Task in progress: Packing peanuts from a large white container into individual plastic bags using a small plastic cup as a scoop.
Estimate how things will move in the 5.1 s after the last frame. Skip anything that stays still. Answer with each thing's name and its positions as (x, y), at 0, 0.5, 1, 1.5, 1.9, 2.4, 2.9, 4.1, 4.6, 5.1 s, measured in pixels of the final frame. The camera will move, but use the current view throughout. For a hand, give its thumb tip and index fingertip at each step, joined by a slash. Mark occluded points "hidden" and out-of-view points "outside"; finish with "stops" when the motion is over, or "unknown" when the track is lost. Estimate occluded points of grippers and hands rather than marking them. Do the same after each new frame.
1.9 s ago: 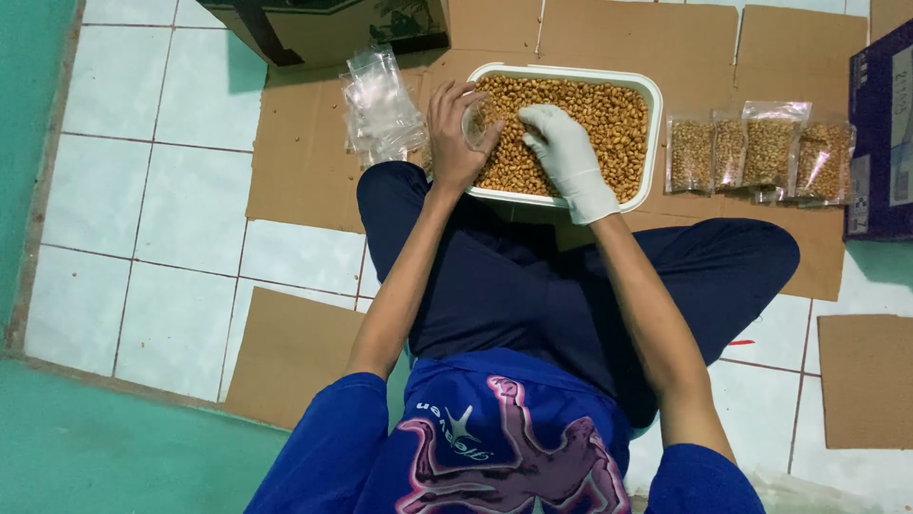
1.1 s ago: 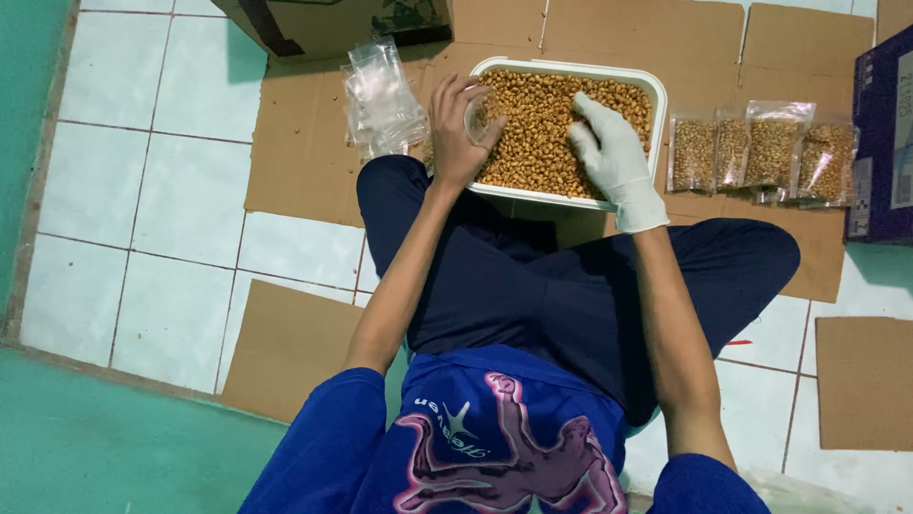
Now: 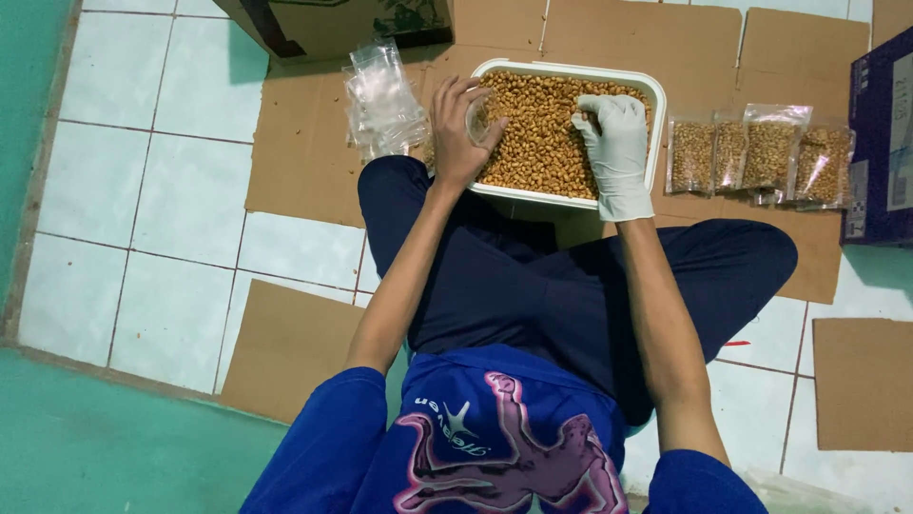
right hand: (574, 114)/(579, 104) (576, 118)/(584, 87) (576, 113)/(581, 105) (578, 109)/(578, 106) (566, 120)/(570, 104) (563, 121)/(565, 120) (543, 152)/(547, 124) (576, 116)/(575, 105) (582, 113)/(580, 97) (588, 132)/(578, 103)

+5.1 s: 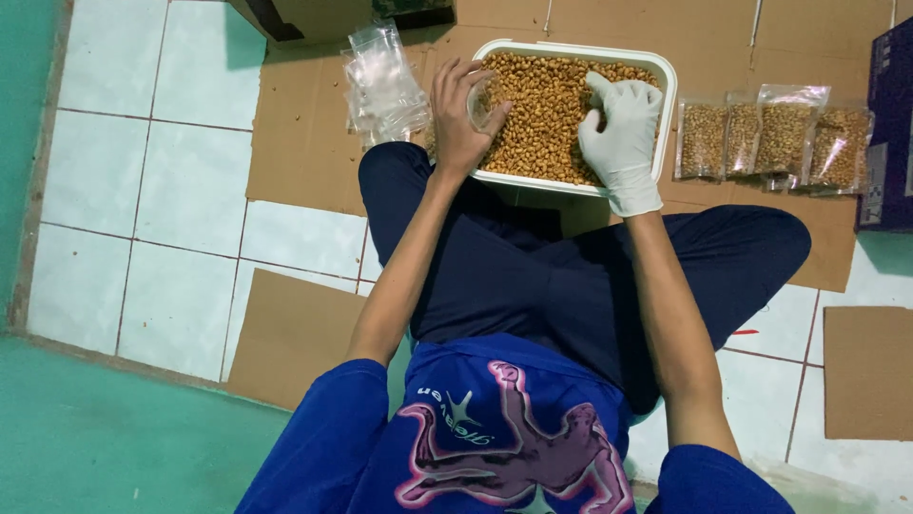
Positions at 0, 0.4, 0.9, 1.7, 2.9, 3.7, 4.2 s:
right hand: (595, 116)/(585, 85) (560, 123)/(572, 99) (571, 105)/(572, 94) (587, 96)/(583, 82) (486, 63)/(492, 48) (484, 82)/(483, 67) (603, 82)/(625, 48)

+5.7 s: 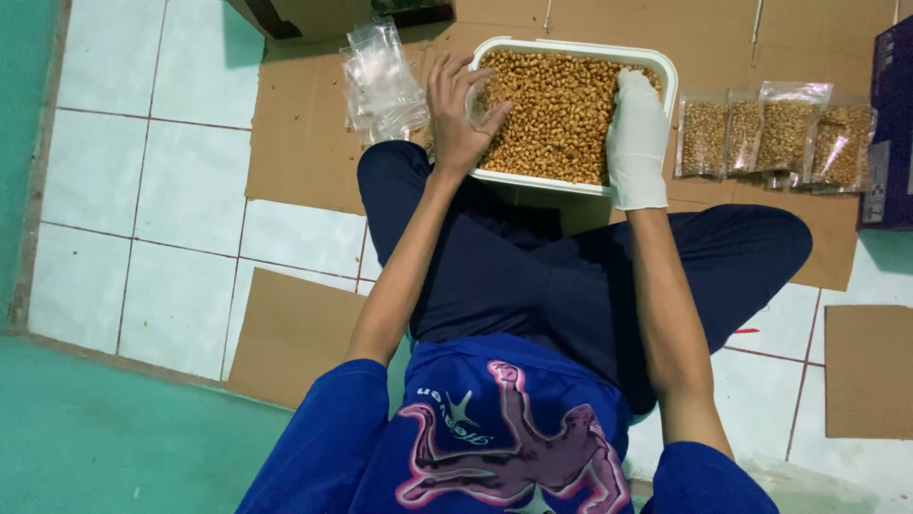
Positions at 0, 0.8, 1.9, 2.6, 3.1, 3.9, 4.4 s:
right hand: (631, 106)/(619, 75) (590, 102)/(579, 86) (606, 90)/(597, 85) (596, 98)/(597, 80) (594, 95)/(605, 65) (515, 77)/(515, 53) (485, 75)/(478, 50)

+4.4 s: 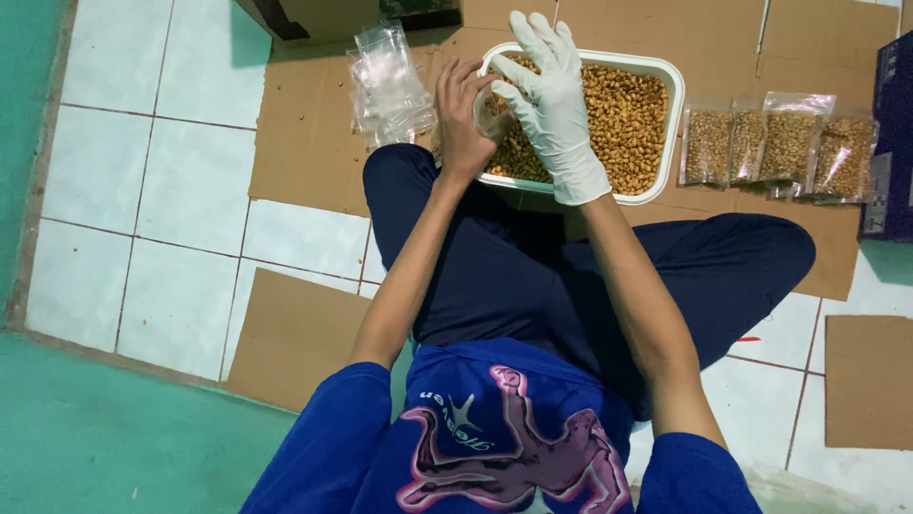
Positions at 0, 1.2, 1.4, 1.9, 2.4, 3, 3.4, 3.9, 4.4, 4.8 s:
small clear plastic cup: (491, 110) (490, 110) (491, 109) (489, 108) (492, 108) (440, 102) (412, 84) (457, 86) (490, 101) (493, 101)
left hand: (517, 106)/(497, 76) (515, 107)/(497, 77) (513, 108)/(498, 79) (519, 107)/(498, 78) (520, 109)/(499, 79) (468, 85)/(453, 101) (412, 69)/(416, 61) (493, 78)/(464, 42) (521, 101)/(499, 72) (525, 103)/(495, 61)
right hand: (495, 79)/(488, 53) (489, 87)/(487, 51) (510, 83)/(505, 49) (582, 126)/(576, 118) (607, 118)/(597, 99) (617, 118)/(609, 84) (617, 120)/(615, 82) (616, 114)/(626, 86) (610, 115)/(615, 79) (600, 124)/(603, 87)

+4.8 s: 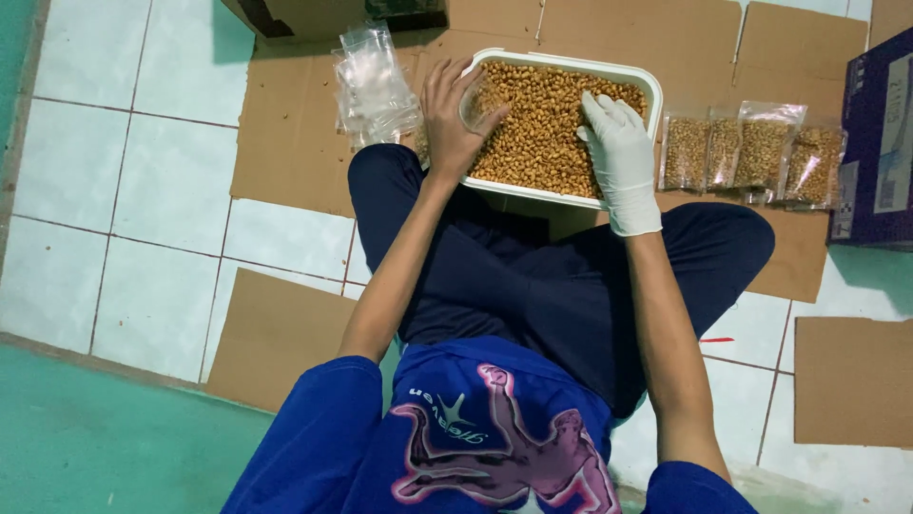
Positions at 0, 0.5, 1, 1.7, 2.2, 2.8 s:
right hand: (583, 130)/(586, 94) (589, 122)/(587, 101) (565, 140)/(579, 102) (565, 141)/(578, 112) (565, 144)/(578, 109) (576, 130)/(577, 116)

